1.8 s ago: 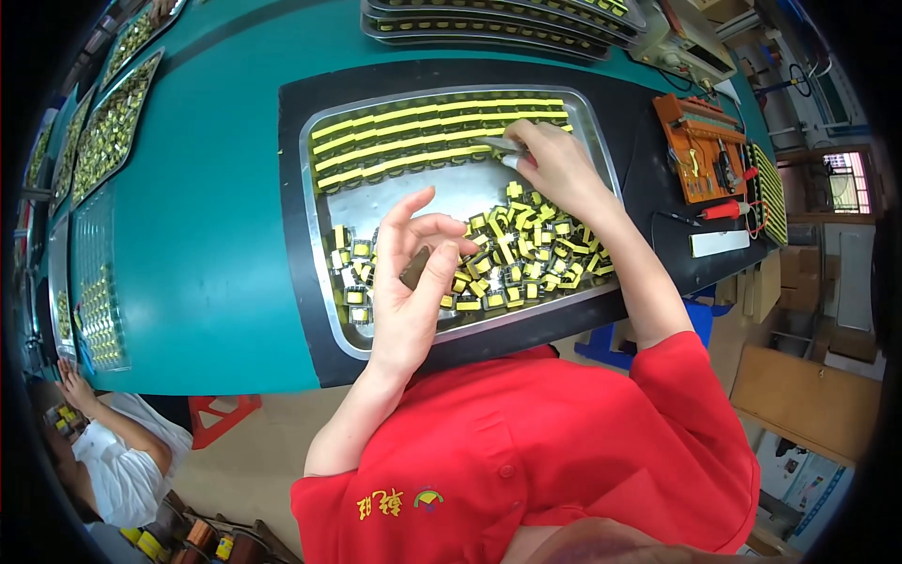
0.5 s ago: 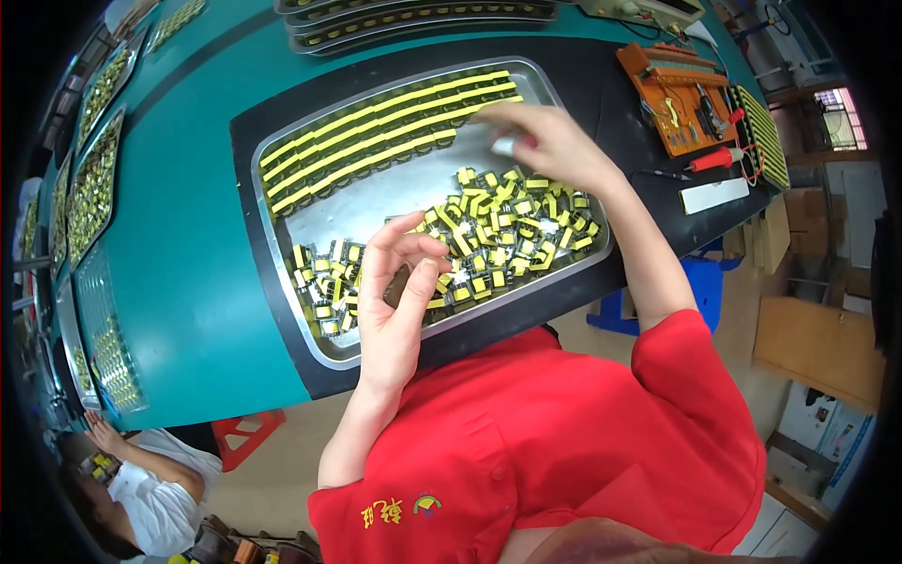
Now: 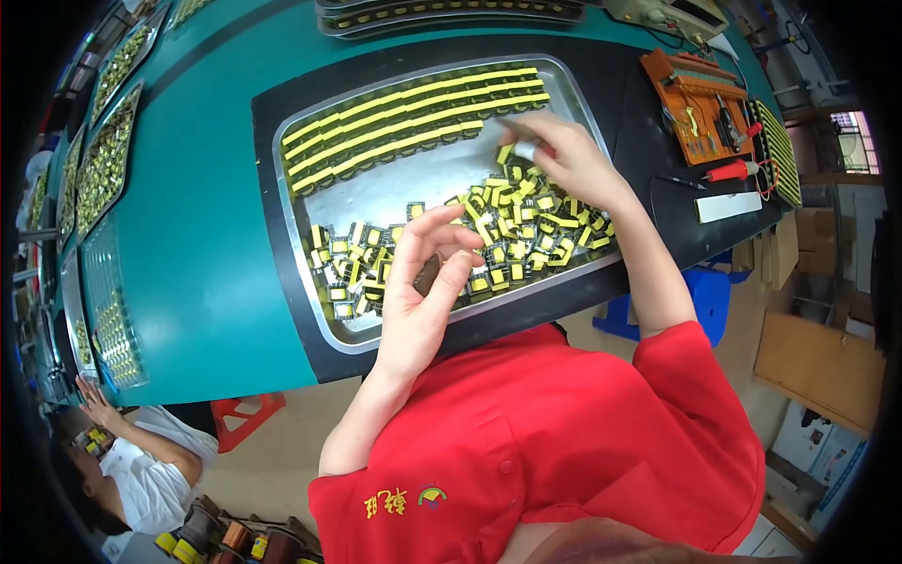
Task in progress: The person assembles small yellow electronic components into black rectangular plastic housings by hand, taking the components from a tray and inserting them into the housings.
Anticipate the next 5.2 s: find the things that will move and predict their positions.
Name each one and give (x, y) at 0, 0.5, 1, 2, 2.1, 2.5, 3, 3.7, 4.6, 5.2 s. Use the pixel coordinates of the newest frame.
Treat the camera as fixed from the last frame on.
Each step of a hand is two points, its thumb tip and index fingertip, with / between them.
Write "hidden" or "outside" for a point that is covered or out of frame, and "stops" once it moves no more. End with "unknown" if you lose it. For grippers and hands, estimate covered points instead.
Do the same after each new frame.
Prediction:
dark square plate: (427, 275) (443, 267) (436, 267) (421, 269) (421, 271) (412, 282) (401, 265) (388, 276) (390, 281) (378, 284)
red-handled snips: (521, 134) (553, 210) (542, 248) (515, 252) (514, 254) (485, 281) (460, 288) (534, 308) (511, 115) (571, 152)
yellow and black component: (506, 154) (491, 237) (479, 244) (454, 258) (454, 263) (434, 278) (441, 273) (483, 258) (506, 128) (491, 121)
left hand: (466, 256)/(459, 207) (481, 249)/(470, 228) (460, 240)/(462, 242) (329, 214)/(412, 157) (327, 217)/(413, 160) (319, 242)/(404, 168) (386, 229)/(401, 172) (404, 262)/(370, 191) (420, 260)/(405, 209) (413, 264)/(408, 218)
right hand: (531, 151)/(503, 126) (518, 244)/(503, 215) (515, 253)/(493, 222) (475, 274)/(460, 239) (477, 274)/(461, 242) (479, 280)/(443, 254) (457, 283)/(437, 259) (500, 288)/(503, 260) (529, 132)/(518, 108) (562, 170)/(539, 136)

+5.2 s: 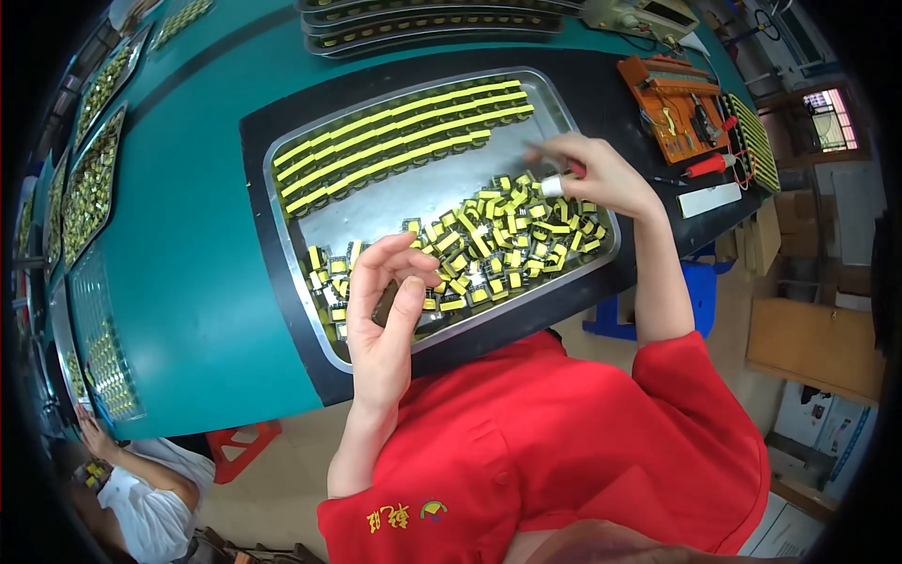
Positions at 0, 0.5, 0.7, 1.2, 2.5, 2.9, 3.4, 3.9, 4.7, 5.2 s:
dark square plate: (385, 303) (451, 286) (452, 284) (452, 279) (435, 274) (434, 292) (437, 282) (441, 272) (415, 288) (446, 290)
red-handled snips: (558, 161) (569, 171) (544, 207) (538, 216) (526, 243) (502, 282) (517, 285) (537, 233) (515, 127) (575, 156)
yellow and black component: (527, 182) (536, 208) (519, 247) (493, 251) (473, 264) (457, 285) (462, 294) (484, 247) (497, 134) (497, 134)
left hand: (419, 281)/(410, 236) (487, 271)/(462, 214) (521, 266)/(514, 212) (478, 262)/(470, 255) (335, 222)/(429, 168) (342, 249)/(432, 182) (404, 241)/(385, 188) (481, 254)/(437, 192) (450, 263)/(429, 215) (488, 276)/(467, 217)
right hand: (550, 179)/(526, 148) (548, 200)/(528, 191) (519, 231)/(511, 214) (506, 273)/(483, 236) (487, 279)/(475, 247) (485, 288)/(460, 267) (486, 294)/(478, 266) (509, 251)/(496, 222) (521, 153)/(512, 129) (546, 180)/(541, 164)

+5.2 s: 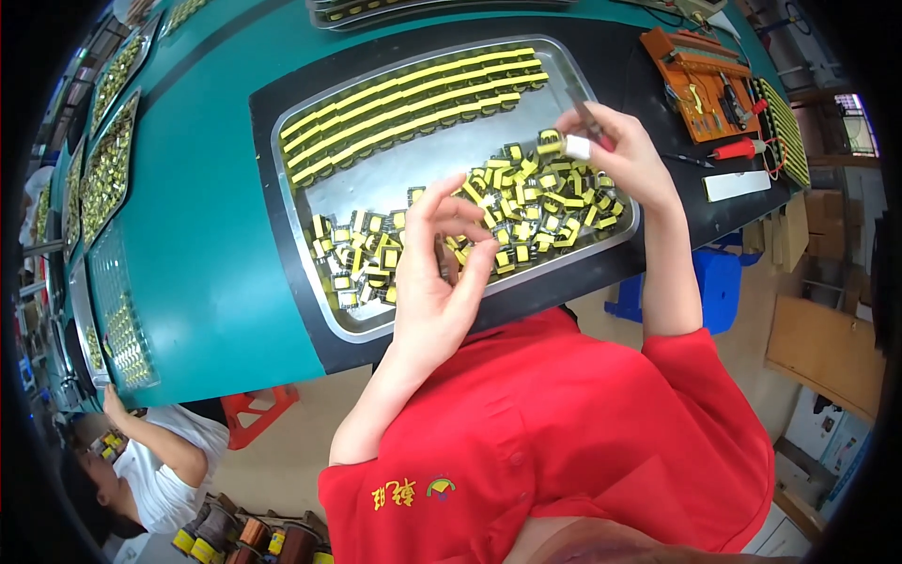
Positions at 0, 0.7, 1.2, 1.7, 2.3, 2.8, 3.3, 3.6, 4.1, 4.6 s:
dark square plate: (445, 259) (434, 260) (431, 267) (424, 275) (418, 280) (432, 264) (444, 252) (437, 252) (424, 269) (449, 261)
red-handled snips: (592, 125) (542, 184) (524, 242) (500, 259) (465, 322) (615, 283) (559, 218) (563, 99) (556, 98) (583, 126)
yellow and black component: (550, 142) (500, 235) (465, 261) (448, 270) (436, 281) (535, 245) (498, 222) (543, 105) (528, 95) (528, 95)
left hand: (491, 247)/(468, 184) (470, 239)/(466, 183) (330, 216)/(424, 153) (320, 241)/(411, 157) (307, 289)/(388, 150) (304, 220)/(255, 178) (486, 234)/(451, 169) (469, 227)/(448, 173) (456, 245)/(438, 191) (484, 248)/(459, 190)
right hand: (560, 150)/(555, 133) (514, 255)/(493, 213) (497, 270)/(474, 241) (482, 272)/(454, 251) (459, 281)/(442, 263) (526, 259)/(523, 235) (535, 221)/(518, 188) (567, 113)/(554, 88) (558, 108)/(549, 81) (575, 144)/(566, 129)

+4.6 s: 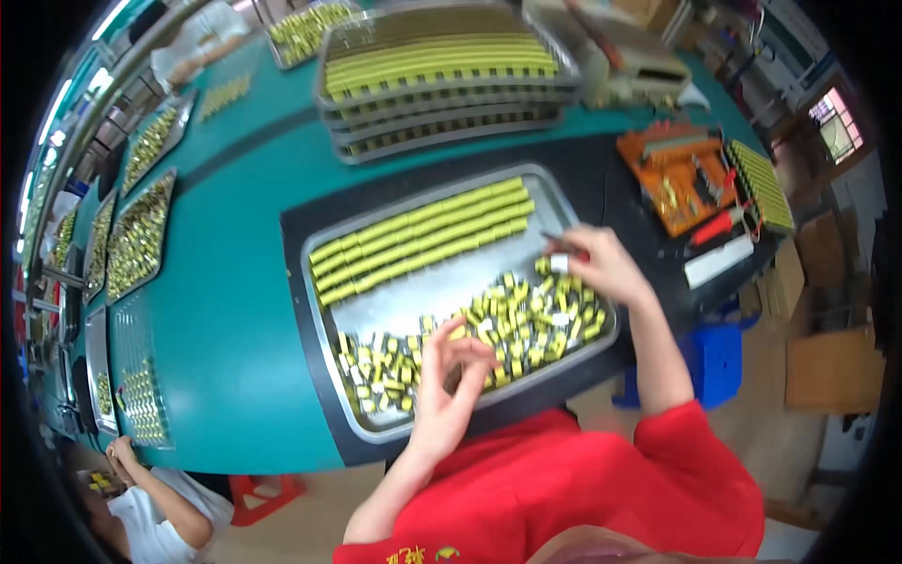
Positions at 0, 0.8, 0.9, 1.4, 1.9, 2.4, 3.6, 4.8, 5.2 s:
dark square plate: (454, 376) hidden hidden hidden (425, 374) (427, 381) (433, 367) (446, 374) (458, 376)
red-handled snips: (567, 247) (503, 345) (504, 348) (529, 327) (510, 346) (504, 359) (522, 345) (576, 249) (586, 252)
yellow and black component: (544, 265) (464, 334) (471, 340) (481, 342) (462, 358) (458, 369) (471, 350) (532, 222) (532, 222)
left hand: (482, 366)/(461, 318) (460, 344)/(458, 319) (464, 346)/(462, 336) (460, 347)/(465, 357) (340, 328)/(410, 272) (342, 339)/(414, 282) (468, 354)/(424, 294) (478, 360)/(462, 311) (494, 369)/(477, 320)
right hand: (560, 265)/(551, 251) (496, 348)/(472, 326) (502, 348)/(473, 329) (502, 353)/(484, 332) (482, 370)/(463, 343) (482, 376)/(457, 357) (499, 353)/(487, 328) (588, 257)/(569, 243) (570, 268)/(562, 260)

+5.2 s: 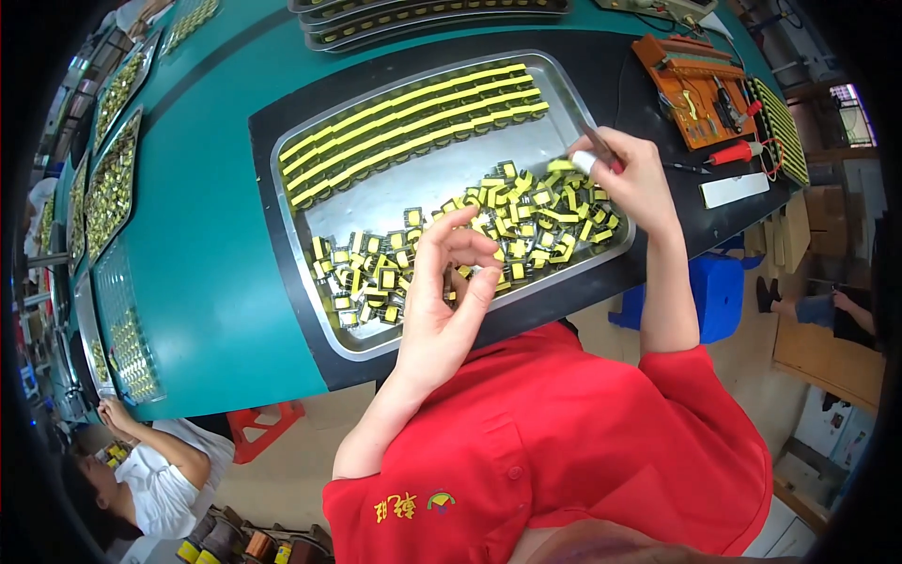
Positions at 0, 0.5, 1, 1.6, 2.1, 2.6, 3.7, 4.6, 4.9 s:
dark square plate: (451, 279) (439, 283) (437, 297) (435, 294) (429, 298) hidden (282, 307) (293, 305) (297, 308)
red-handled snips: (602, 148) (556, 200) (564, 226) (519, 275) (492, 296) (535, 293) (319, 210) (322, 221) (330, 221)
yellow and black component: (572, 159) (479, 250) (505, 247) (472, 288) (452, 298) (468, 282) (314, 208) (314, 212) (310, 216)
left hand: (494, 272)/(474, 212) (473, 266)/(477, 232) (388, 238)/(448, 204) (347, 240)/(437, 188) (351, 252)/(443, 195) (367, 260)/(341, 203) (277, 281)/(270, 252) (302, 281)/(288, 254) (306, 283)/(292, 257)
right hand: (583, 164)/(573, 155) (512, 243)/(493, 215) (513, 260)/(491, 227) (496, 297)/(478, 267) (482, 306)/(458, 280) (483, 283)/(468, 261) (340, 213)/(326, 195) (347, 211)/(329, 204) (351, 219)/(323, 208)

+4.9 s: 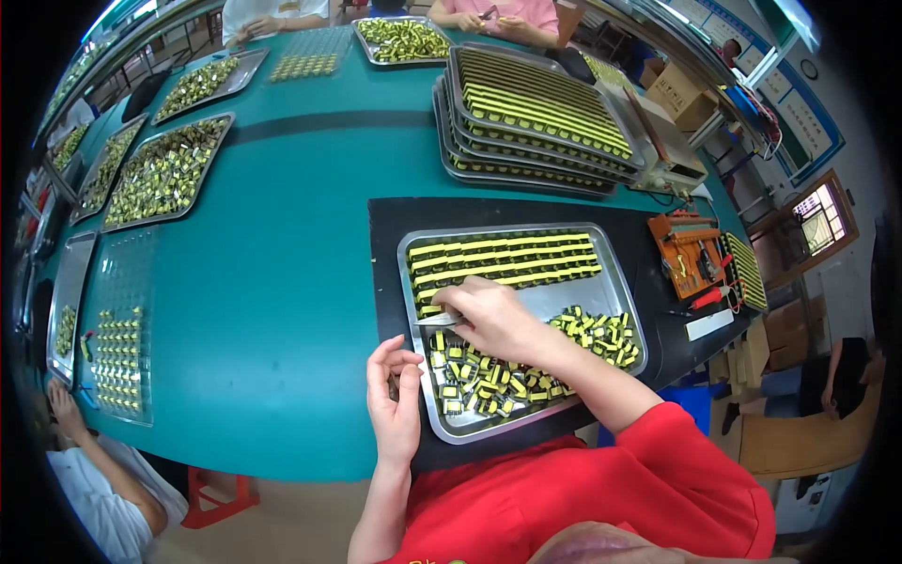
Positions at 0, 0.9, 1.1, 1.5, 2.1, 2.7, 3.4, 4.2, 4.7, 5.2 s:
dark square plate: (395, 386) (441, 389) (452, 390) (476, 390) (481, 390) (486, 390) (511, 404) (501, 400) (500, 393) (497, 374)
red-handled snips: (441, 319) (523, 341) (541, 346) (567, 345) (571, 351) (557, 371) (554, 375) (552, 410) (531, 420) (521, 414)
yellow and black component: hidden (474, 358) (493, 361) (521, 357) (524, 366) (513, 386) (510, 381) (516, 400) (505, 400) hidden
left hand: (413, 366)/(401, 339) (484, 375)/(454, 329) (492, 376)/(473, 332) (510, 373)/(490, 359) (509, 371)/(507, 381) (411, 344)/(477, 299) (440, 354)/(497, 320) (437, 363)/(489, 310) (456, 367)/(490, 314) (484, 368)/(498, 345)
right hand: (457, 322)/(442, 305) (510, 353)/(488, 341) (518, 367)/(505, 336) (536, 373)/(523, 342) (541, 375)/(526, 353) (535, 390)/(517, 371) (526, 388)/(517, 367) (523, 406)/(523, 383) (514, 408)/(511, 386) (515, 412)/(527, 389)

